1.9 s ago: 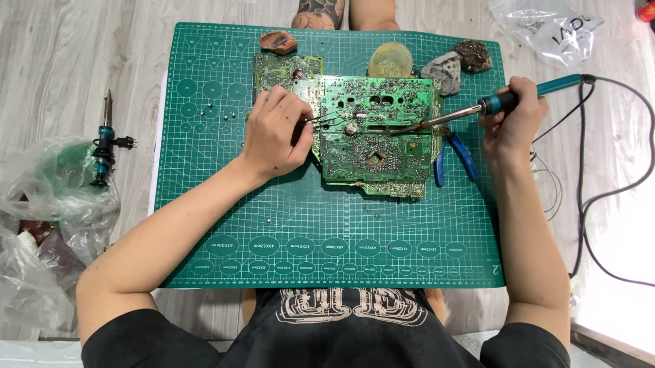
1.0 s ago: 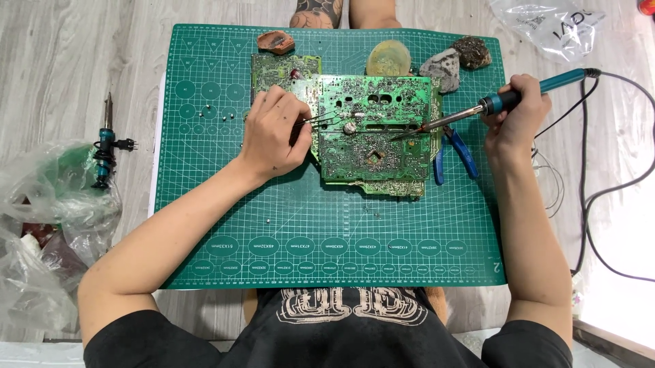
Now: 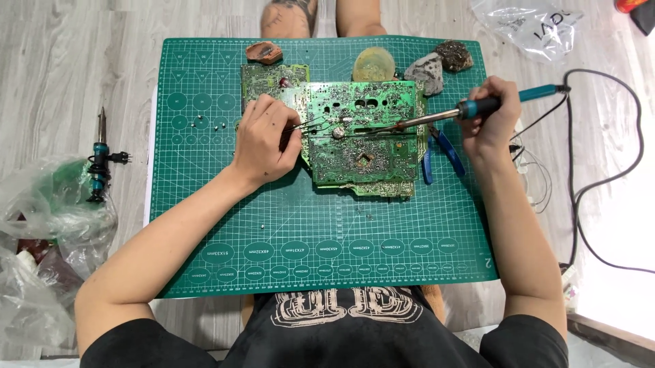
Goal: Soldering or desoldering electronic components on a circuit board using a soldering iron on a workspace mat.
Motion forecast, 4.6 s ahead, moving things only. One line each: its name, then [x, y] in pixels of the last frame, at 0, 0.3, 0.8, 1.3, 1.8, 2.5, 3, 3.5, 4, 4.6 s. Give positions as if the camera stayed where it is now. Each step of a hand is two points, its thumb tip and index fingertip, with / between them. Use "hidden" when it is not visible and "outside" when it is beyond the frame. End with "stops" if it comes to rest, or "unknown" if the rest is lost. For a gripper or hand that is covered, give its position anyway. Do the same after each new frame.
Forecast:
teal and black soldering iron: [468, 109] [461, 107] [462, 118] [469, 114] [462, 105] [455, 102] [453, 98] [444, 104] stops
left hand: [300, 126]/[299, 125] [303, 128]/[301, 128] [301, 127]/[300, 127] [299, 125]/[295, 125] [290, 126]/[289, 126] [289, 119]/[303, 115] [303, 131]/[310, 127] stops
right hand: [495, 78]/[484, 98] [486, 81]/[475, 97] [484, 98]/[479, 107] [493, 94]/[485, 103] [489, 79]/[476, 96] [496, 65]/[473, 92] [488, 66]/[467, 90] [479, 72]/[460, 94] stops

